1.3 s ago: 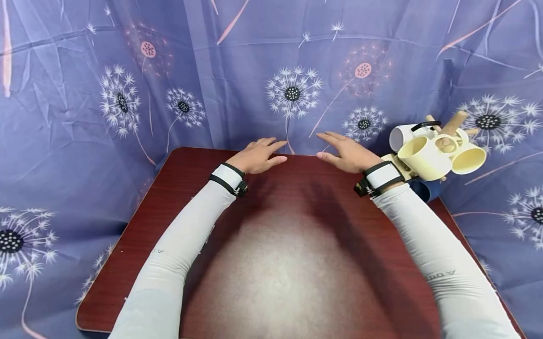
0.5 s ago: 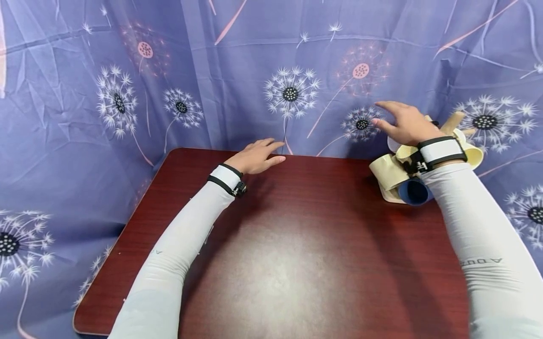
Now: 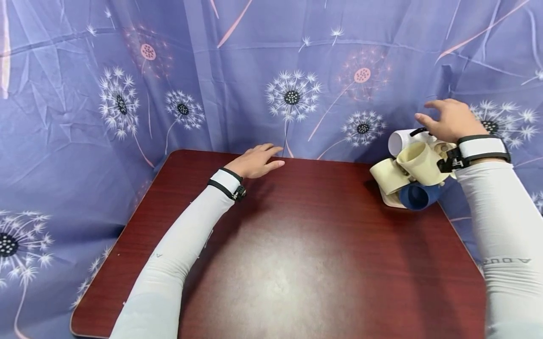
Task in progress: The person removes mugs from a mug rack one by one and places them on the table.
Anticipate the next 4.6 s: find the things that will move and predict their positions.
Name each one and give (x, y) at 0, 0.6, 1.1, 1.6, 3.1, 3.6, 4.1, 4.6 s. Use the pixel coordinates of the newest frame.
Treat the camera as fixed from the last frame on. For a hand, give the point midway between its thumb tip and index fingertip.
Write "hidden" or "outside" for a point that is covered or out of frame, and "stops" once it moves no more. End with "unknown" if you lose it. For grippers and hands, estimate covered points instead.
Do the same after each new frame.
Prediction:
wooden mug rack with hanging mugs: (418, 169) (420, 169) (420, 170) (414, 168) (350, 158) (320, 155) (300, 152) (301, 152)
pale yellow mug: (422, 163) (422, 163) (423, 165) (416, 164) (346, 154) (316, 151) (293, 147) (293, 148)
pale yellow mug: hidden hidden hidden hidden (374, 155) (344, 153) (322, 150) (325, 149)
left hand: (286, 156) (285, 159) (284, 168) (279, 164) (273, 170) (276, 174) (269, 174) (271, 170)
right hand: (424, 111) (453, 127) (458, 124) (448, 124) (372, 114) (340, 110) (317, 107) (316, 109)

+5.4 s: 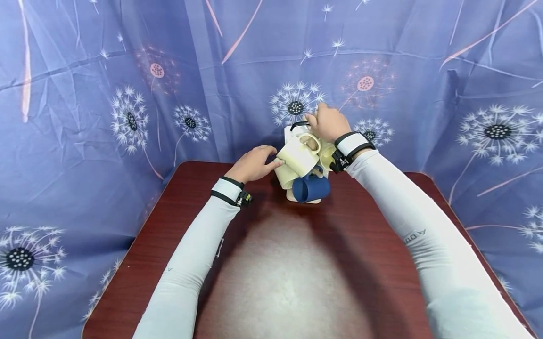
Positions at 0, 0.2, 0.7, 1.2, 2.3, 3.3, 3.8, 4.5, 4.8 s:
left hand: (283, 157) (287, 149) (300, 141) (311, 138) (316, 144) (309, 139) (306, 135) (305, 125) (311, 130)

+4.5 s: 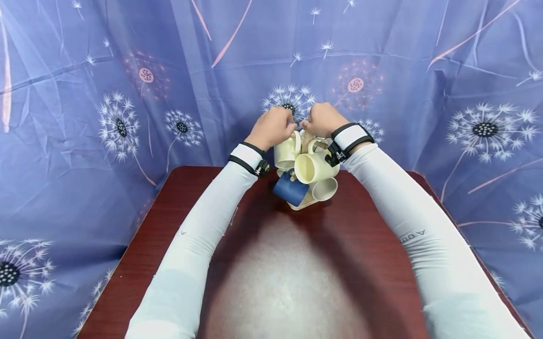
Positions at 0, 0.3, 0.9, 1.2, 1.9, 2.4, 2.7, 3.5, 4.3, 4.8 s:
pale yellow mug: (287, 152) (292, 150) (291, 150) (290, 150) (288, 151) (286, 149) (285, 149) (282, 145) (278, 139) (269, 140)
left hand: (297, 127) (302, 132) (302, 131) (301, 132) (293, 131) (288, 130) (287, 129) (280, 129) (276, 137) (267, 143)

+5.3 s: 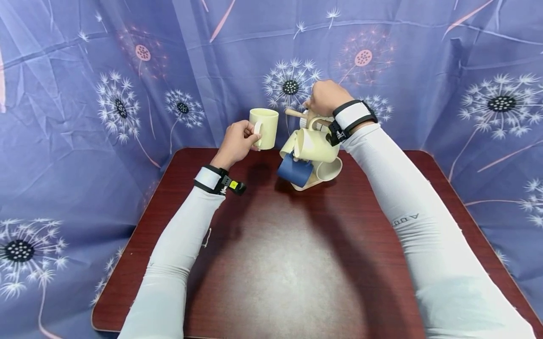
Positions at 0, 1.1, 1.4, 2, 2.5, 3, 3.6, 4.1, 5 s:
pale yellow mug: (263, 129) (241, 158) (236, 166) (226, 178) (223, 185) (220, 196) (205, 203) (202, 206) (200, 209)
left hand: (261, 136) (239, 171) (234, 179) (223, 192) (221, 198) (216, 210) (202, 218) (199, 225) (198, 232)

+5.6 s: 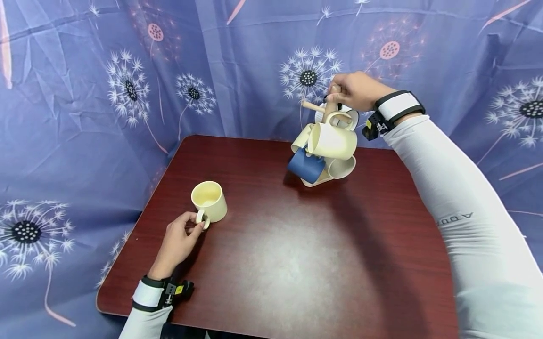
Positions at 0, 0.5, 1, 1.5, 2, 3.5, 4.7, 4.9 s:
pale yellow mug: (333, 141) (332, 140) (329, 141) (322, 140) (318, 138) (307, 126) stops
left hand: (205, 222) (204, 222) (204, 223) (204, 223) (205, 223) (208, 228) (253, 156) (278, 138)

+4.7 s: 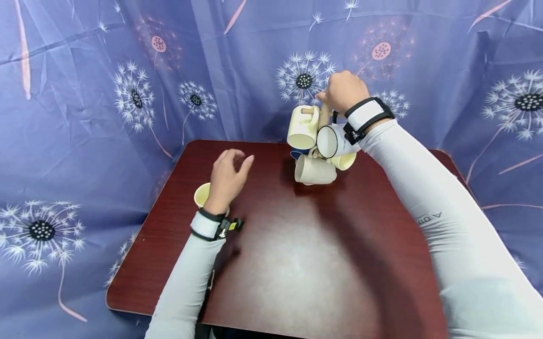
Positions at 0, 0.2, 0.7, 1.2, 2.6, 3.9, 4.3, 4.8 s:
left hand: (250, 157) (274, 138) (306, 118) (315, 116) (314, 114) (307, 115) stops

